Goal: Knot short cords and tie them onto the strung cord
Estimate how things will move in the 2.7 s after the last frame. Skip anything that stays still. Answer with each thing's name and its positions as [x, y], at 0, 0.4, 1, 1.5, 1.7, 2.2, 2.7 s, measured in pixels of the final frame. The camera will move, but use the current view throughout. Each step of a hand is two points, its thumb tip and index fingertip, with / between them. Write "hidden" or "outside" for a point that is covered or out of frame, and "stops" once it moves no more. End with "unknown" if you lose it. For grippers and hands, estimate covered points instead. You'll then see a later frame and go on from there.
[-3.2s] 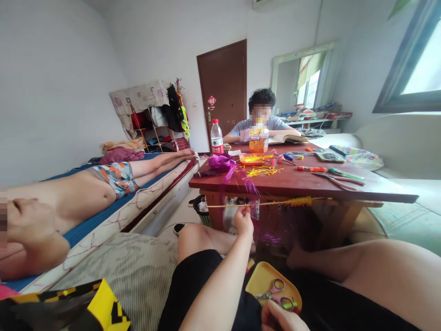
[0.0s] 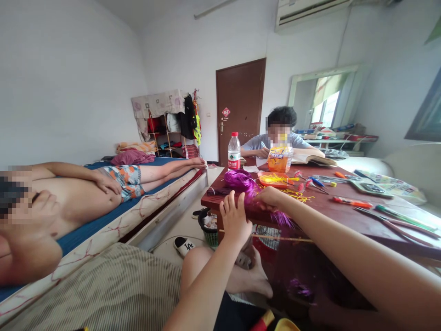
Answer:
left hand: [244, 219]/[243, 194] [231, 225]/[226, 199] [241, 232]/[239, 231] [225, 219]/[222, 215] [233, 217]/[234, 216] [253, 220]/[251, 215] [250, 220]/[249, 215]
right hand: [251, 197]/[251, 197] [253, 201]/[255, 201] [253, 203]/[254, 202] [269, 208]/[269, 204] [283, 219]/[279, 212] [288, 223]/[281, 214] [288, 224]/[279, 214]

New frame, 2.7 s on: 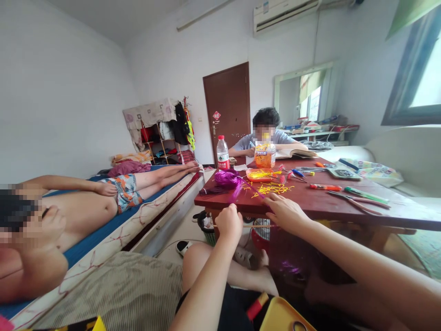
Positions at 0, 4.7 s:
left hand: [237, 213]/[237, 209] [255, 232]/[255, 226]

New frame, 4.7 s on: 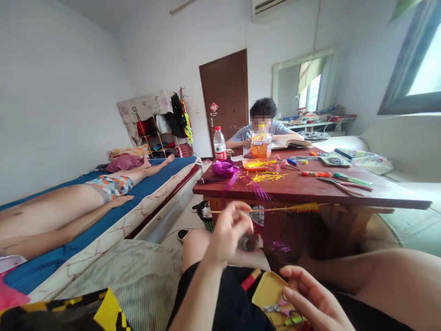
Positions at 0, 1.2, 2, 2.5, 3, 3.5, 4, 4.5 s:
thin purple strand: [254, 225] [278, 323] [279, 329] [281, 330] [281, 326] [276, 325] [271, 310] [267, 307]
left hand: [246, 213]/[247, 208] [272, 317]/[273, 328] [278, 319]/outside [280, 324]/outside [279, 325]/outside [273, 319]/outside [266, 308]/outside [262, 310]/[267, 313]

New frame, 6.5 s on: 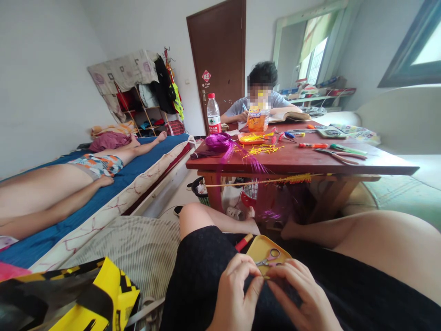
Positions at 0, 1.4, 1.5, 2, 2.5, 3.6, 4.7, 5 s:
red lighter: hidden [286, 278] [286, 277] [284, 267] [282, 260] [269, 267] [279, 248] [280, 257]
thin purple strand: [264, 275] [267, 278] [264, 278] [250, 265] hidden [247, 272] [244, 287] hidden
left hand: [263, 274]/[264, 283] [260, 277]/[262, 285] [260, 277]/[262, 282] [246, 255]/[248, 277] [243, 254]/[247, 281] [238, 255]/[244, 290] [234, 251]/[239, 283] [233, 251]/[239, 281]
right hand: [272, 280]/[271, 280] [280, 280]/[278, 273] [287, 271]/[285, 260] [271, 274]/[272, 269] [286, 271]/[279, 270] [267, 249]/[269, 283] [278, 252]/[279, 259] [283, 266]/[279, 270]

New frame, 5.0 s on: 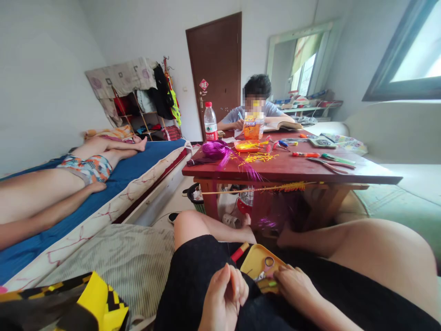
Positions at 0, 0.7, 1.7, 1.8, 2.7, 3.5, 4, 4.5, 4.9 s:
red lighter: [277, 268] [282, 290] stops
short yellow cord: hidden hidden [263, 266] [266, 266] [262, 278] [264, 276] stops
thin purple strand: hidden hidden [257, 266] [261, 267] [263, 286] [265, 271] [264, 270] hidden hidden
right hand: [280, 278]/[275, 282] [259, 159]/[260, 155] [270, 274]/[266, 281] [275, 272]/[271, 280] [270, 269]/[271, 279] [264, 278]/[265, 294] [261, 277]/[265, 286] [276, 297]/[254, 278] [281, 319]/[262, 312]

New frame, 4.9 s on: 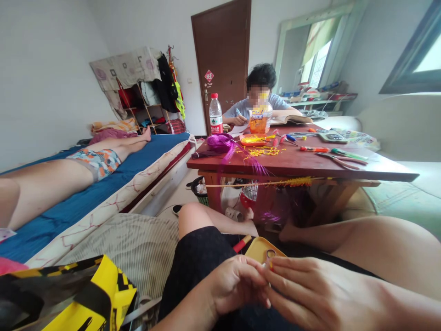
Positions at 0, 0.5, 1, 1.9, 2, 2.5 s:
short yellow cord: [269, 265] [264, 256] [259, 249] [252, 236] [252, 235] [256, 237]
thin purple strand: hidden hidden [261, 260] [256, 235] [256, 233] hidden
left hand: [261, 284]/[265, 280] [265, 262]/[267, 271] [263, 259]/[262, 264] [262, 266]/[271, 275] [263, 263]/[270, 272] [262, 243]/[258, 249]
right hand: [283, 304]/[264, 297] [261, 258]/[257, 265] [261, 243]/[256, 253] [251, 238]/[257, 246] [252, 237]/[255, 243] [266, 254]/[260, 258]

